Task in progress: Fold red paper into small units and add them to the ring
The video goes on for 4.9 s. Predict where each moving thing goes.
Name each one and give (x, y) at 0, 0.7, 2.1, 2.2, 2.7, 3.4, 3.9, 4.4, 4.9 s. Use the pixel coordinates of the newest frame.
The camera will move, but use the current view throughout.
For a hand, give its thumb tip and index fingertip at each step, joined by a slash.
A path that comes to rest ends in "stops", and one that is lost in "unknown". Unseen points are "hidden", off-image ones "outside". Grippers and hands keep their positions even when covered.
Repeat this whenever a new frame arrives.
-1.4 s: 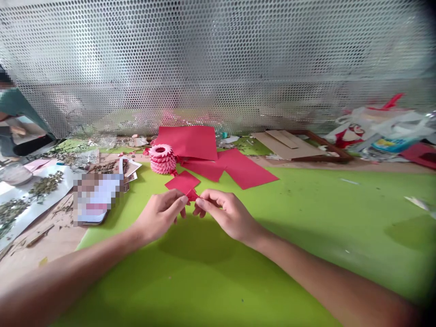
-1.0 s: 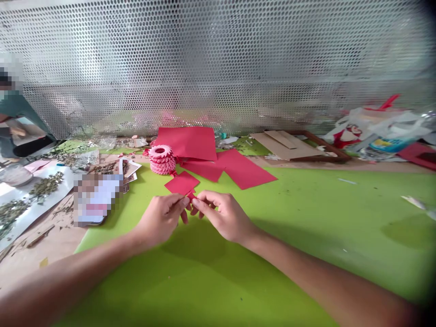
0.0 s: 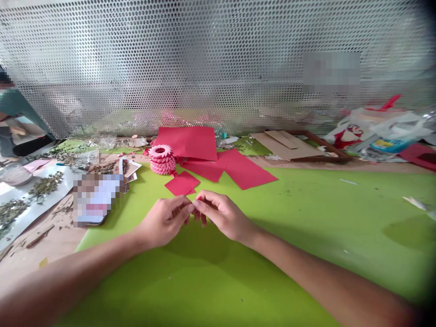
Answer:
small folded red paper unit: (192, 203) (193, 201) (199, 193) (201, 191) (184, 158) hidden hidden hidden hidden
red paper rectangle: (183, 183) (183, 183) (183, 183) (183, 183) (183, 183) (187, 190) (191, 193) (199, 182) (192, 193)
left hand: (193, 206)/(191, 218) (193, 204)/(189, 220) (183, 206)/(185, 200) (184, 207)/(185, 196) (186, 213)/(184, 194) (183, 205)/(184, 199) (178, 191)/(180, 192) (185, 200)/(183, 178) (185, 204)/(190, 205)
right hand: (193, 201)/(197, 212) (193, 203)/(198, 217) (201, 194)/(202, 201) (203, 191)/(206, 198) (187, 162)/(187, 159) (187, 211)/(183, 200) (187, 202)/(188, 195) (199, 184)/(201, 188) (194, 189)/(189, 188)

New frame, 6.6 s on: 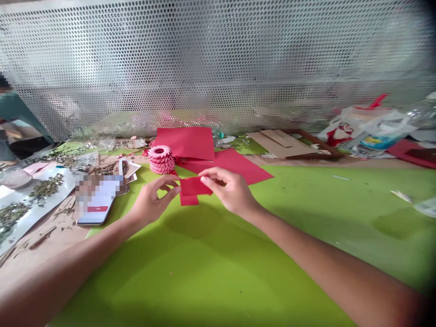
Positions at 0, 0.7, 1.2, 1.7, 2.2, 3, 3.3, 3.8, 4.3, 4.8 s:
red paper rectangle: (195, 186) (204, 171) stops
left hand: (179, 190)/(180, 183) (192, 214)/(192, 190) (187, 210)/(192, 196) (186, 195)/(185, 181) (186, 202)/(186, 202) (190, 205)/(185, 190) (188, 198)/(182, 193) (182, 195)/(184, 192) (184, 194)/(183, 194) (187, 199)/(185, 200)
right hand: (203, 179)/(199, 177) (208, 174)/(203, 158) (203, 178)/(201, 167) (192, 194)/(189, 187) (191, 197)/(189, 195) (191, 197)/(189, 194) (192, 197)/(187, 191) (194, 195)/(189, 192) (193, 195)/(188, 192) (186, 206)/(190, 211)

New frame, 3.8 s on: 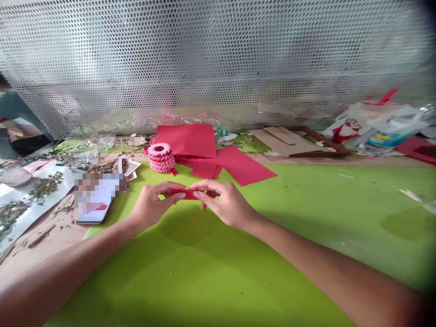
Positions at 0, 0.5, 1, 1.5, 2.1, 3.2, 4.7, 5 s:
red paper rectangle: (188, 194) (189, 195) (192, 199) (191, 194) (190, 196) (186, 191) (186, 222) (186, 221)
left hand: (181, 194)/(184, 191) (184, 193)/(183, 192) (187, 198)/(185, 199) (186, 198)/(184, 184) (187, 200)/(184, 211) (192, 198)/(184, 216) (184, 208)/(186, 210) (188, 209)/(188, 211)
right hand: (194, 194)/(189, 191) (194, 193)/(188, 191) (186, 205)/(190, 210) (188, 200)/(193, 207) (189, 202)/(193, 209) (196, 201)/(188, 200) (192, 223)/(189, 223) (191, 226)/(190, 224)

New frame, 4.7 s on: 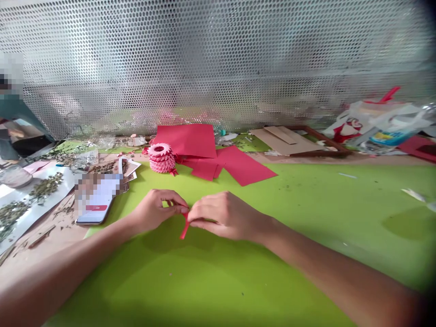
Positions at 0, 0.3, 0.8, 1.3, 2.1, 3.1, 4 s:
red paper rectangle: (186, 223) (186, 222) (186, 217) (187, 216) (192, 201) (191, 204) (192, 200)
left hand: (184, 208)/(186, 210) (188, 210)/(188, 212) (190, 207)/(187, 209) (191, 206)/(187, 208) (189, 203)/(191, 202) (186, 203)/(188, 205) (183, 201)/(185, 203)
right hand: (192, 224)/(189, 224) (191, 226)/(191, 224) (192, 216)/(193, 217) (191, 217)/(194, 217) (196, 199)/(199, 203) (196, 207)/(196, 207) (194, 204)/(191, 202)

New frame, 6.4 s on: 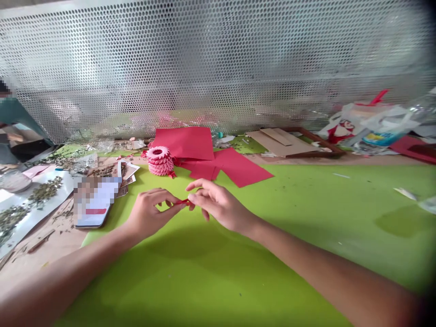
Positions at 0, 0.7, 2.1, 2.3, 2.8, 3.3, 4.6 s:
red paper rectangle: (183, 203) (185, 197) (189, 209) (189, 208) (189, 208) (189, 207) (188, 211)
left hand: (182, 203)/(179, 208) (179, 199)/(177, 199) (183, 222)/(191, 216) (184, 221)/(191, 217) (183, 222)/(191, 217) (188, 232)/(194, 216) (187, 217)/(190, 212)
right hand: (189, 195)/(187, 194) (195, 201)/(193, 202) (196, 206)/(196, 207) (193, 204)/(197, 204) (194, 203)/(199, 205) (193, 203)/(198, 205) (192, 209)/(193, 206)

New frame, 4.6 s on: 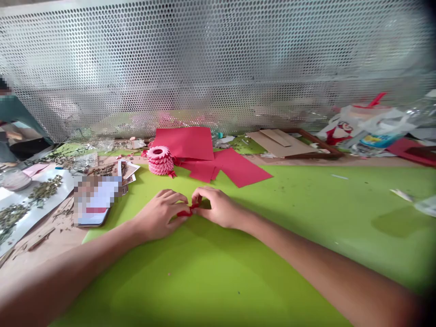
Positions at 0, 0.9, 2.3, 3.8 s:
red paper rectangle: (189, 211) (185, 199) (187, 194) (191, 217)
left hand: (188, 217)/(191, 212) (188, 208)/(185, 185) (188, 197)/(180, 213) (188, 212)/(186, 223)
right hand: (193, 209)/(194, 206) (189, 199)/(189, 203) (186, 203)/(191, 210) (186, 206)/(190, 211)

